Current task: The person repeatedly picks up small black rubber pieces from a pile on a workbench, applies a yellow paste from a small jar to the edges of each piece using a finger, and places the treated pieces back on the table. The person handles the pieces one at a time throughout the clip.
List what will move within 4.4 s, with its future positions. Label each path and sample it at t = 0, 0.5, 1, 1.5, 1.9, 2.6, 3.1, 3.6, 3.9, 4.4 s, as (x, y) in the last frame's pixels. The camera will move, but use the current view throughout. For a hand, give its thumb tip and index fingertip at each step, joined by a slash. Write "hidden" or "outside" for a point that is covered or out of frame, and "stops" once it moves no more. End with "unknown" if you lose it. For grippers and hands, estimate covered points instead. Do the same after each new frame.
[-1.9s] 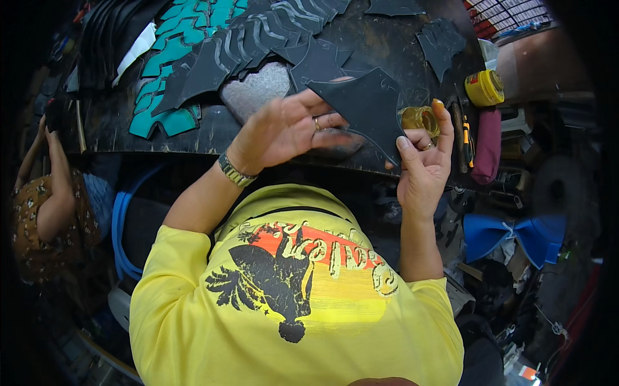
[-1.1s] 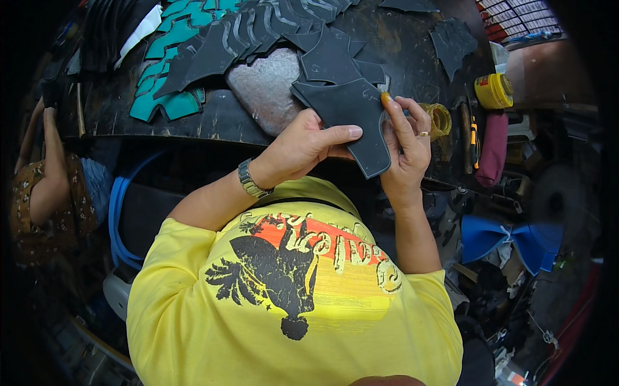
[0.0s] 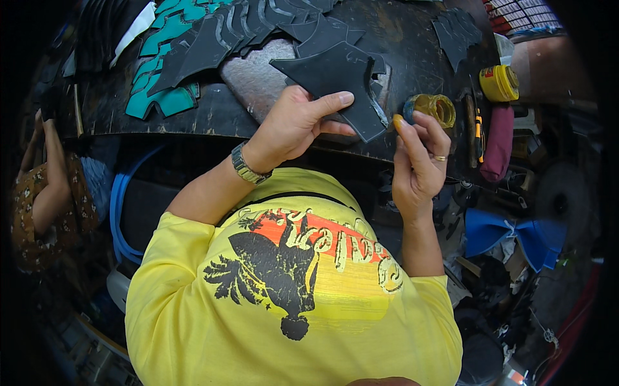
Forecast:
black rubber piece: (337, 79) (332, 76) (328, 68) (361, 91) (366, 5) outside hidden hidden hidden hidden
black rubber piece: (327, 36) (327, 36) (327, 36) (327, 36) (327, 36) (327, 36) (327, 36) (352, 64) (374, 47) (370, 151)
left hand: (345, 96)/(356, 87) (340, 92)/(351, 87) (340, 80)/(344, 71) (335, 96)/(340, 86) (325, 10)/(326, 6) outside outside (322, 65)/(350, 48) (332, 57)/(341, 37) (377, 137)/(383, 131)
right hand: (399, 144)/(396, 122) (388, 143)/(377, 126) (379, 152)/(442, 112) (390, 123)/(436, 90) (453, 138)/(505, 123) (449, 125)/(476, 122) (463, 126)/(476, 117) (439, 112)/(439, 107) (463, 103)/(458, 92) (446, 159)/(440, 139)

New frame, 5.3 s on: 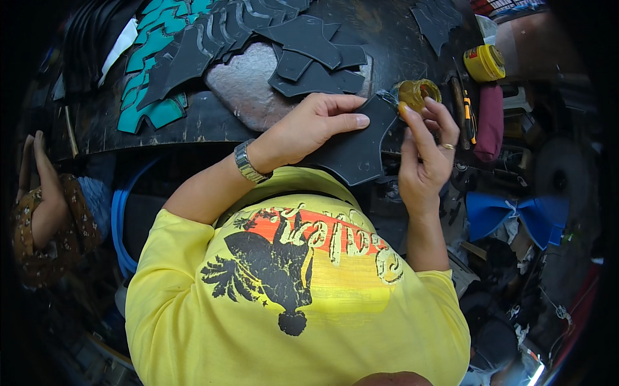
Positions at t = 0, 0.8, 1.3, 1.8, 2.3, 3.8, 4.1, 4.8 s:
black rubber piece: (356, 145) (347, 133) (342, 8) (411, 24) (431, 37) stops
black rubber piece with teal edge: (306, 39) (306, 39) (306, 39) hidden hidden (322, 28) (366, 92) (352, 113)
left hand: (365, 120)/(375, 112) (356, 104)/(368, 98) outside (404, 12)/(397, 2) (413, 26)/(399, 12) (309, 35)/(315, 6) (344, 67)/(359, 47) (315, 127)/(374, 91)
right hand: (410, 137)/(405, 110) (382, 154)/(373, 139) (448, 140)/(468, 125) (426, 133)/(450, 119) (422, 134)/(447, 121) (460, 118)/(471, 93) (394, 120)/(420, 69) (402, 110)/(435, 77)

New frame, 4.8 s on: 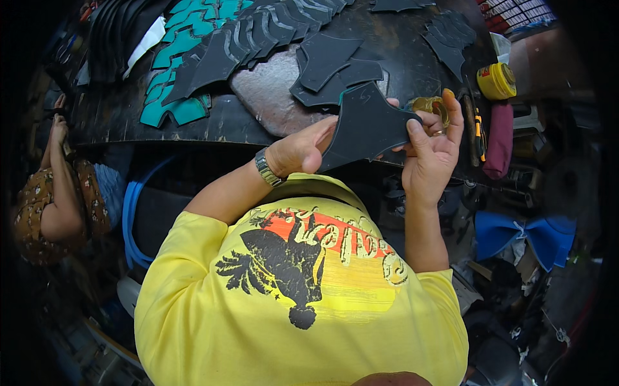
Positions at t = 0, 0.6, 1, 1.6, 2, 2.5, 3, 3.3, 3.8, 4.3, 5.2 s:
black rubber piece with teal edge: (366, 124) (349, 98) (360, 100) (354, 95) (350, 88) (348, 87) (344, 85) (342, 82) (396, 145) (418, 65) outside
left hand: (332, 135)/(388, 105) (362, 119)/(370, 123) (368, 122)/(377, 116) (362, 116)/(376, 107) (358, 106)/(371, 105) (365, 113)/(371, 105) (362, 107)/(368, 99) (359, 107)/(364, 99) (375, 158)/(386, 129) (405, 101)/(409, 90) outside
right hand: (413, 124)/(445, 93) (400, 129)/(433, 100) (406, 116)/(404, 93) (389, 124)/(386, 103) (387, 145)/(384, 133) (403, 145)/(396, 123) (389, 151)/(376, 138) (387, 163)/(381, 152) (399, 146)/(422, 72) (427, 111)/(468, 84) (451, 135)/(476, 128)

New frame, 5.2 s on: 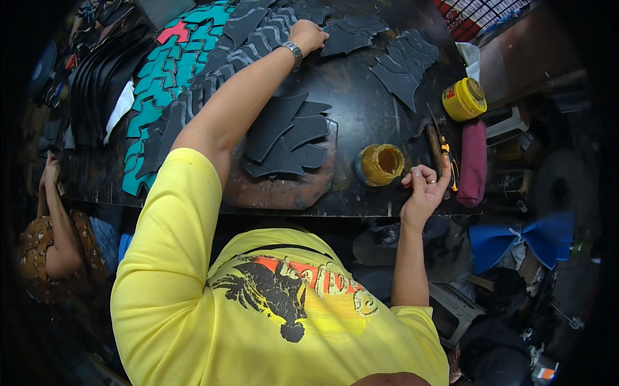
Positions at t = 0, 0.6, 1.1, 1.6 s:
black rubber piece: (273, 124) (273, 124) (276, 117) (281, 146)
left hand: (328, 35)/(323, 34) (273, 118)/(262, 82) (277, 113)/(268, 82) (267, 158)/(255, 125)
right hand: (416, 170)/(444, 157) (448, 173)/(427, 157) (376, 156)/(389, 149) (406, 186)/(409, 166)

